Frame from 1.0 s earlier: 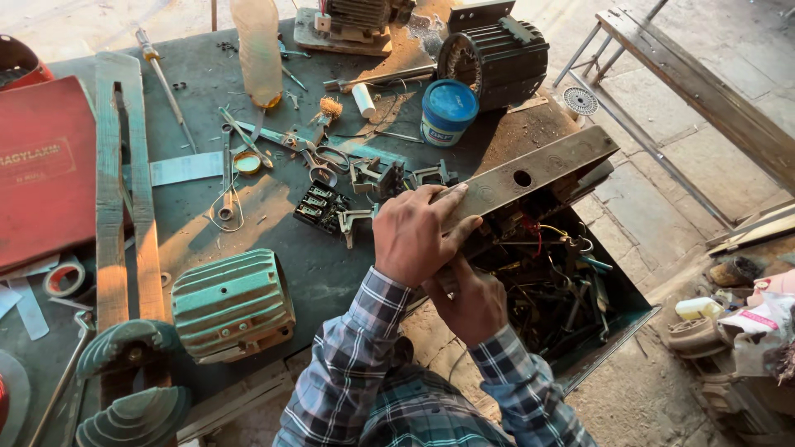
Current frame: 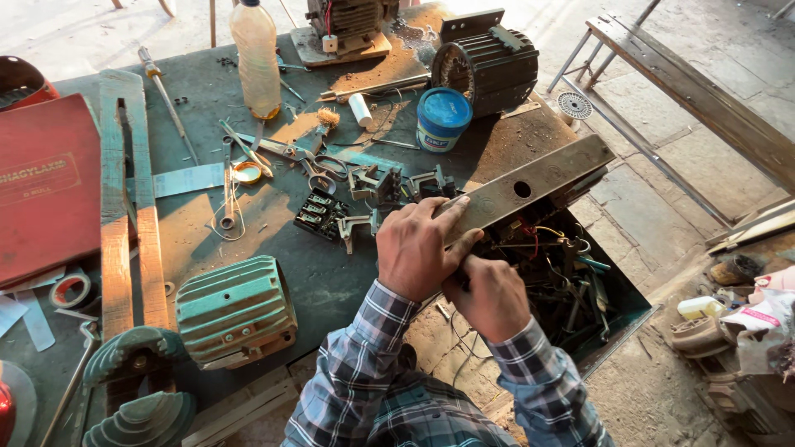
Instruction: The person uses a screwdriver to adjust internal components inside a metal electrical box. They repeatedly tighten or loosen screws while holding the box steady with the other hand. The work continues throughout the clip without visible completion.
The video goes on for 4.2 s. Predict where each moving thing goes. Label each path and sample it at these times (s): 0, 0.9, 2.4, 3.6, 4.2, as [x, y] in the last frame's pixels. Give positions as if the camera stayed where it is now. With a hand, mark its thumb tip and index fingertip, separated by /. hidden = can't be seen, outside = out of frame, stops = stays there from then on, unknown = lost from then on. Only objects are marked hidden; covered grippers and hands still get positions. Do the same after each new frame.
left hand: [479, 234]/[463, 196] [454, 202]/[455, 193] [467, 211]/[457, 197] [476, 232]/[459, 197] [480, 231]/[462, 194]
right hand: [444, 277]/[458, 277] [452, 279]/[464, 238] [434, 279]/[437, 252] [427, 296]/[440, 267] [443, 307]/[452, 267]

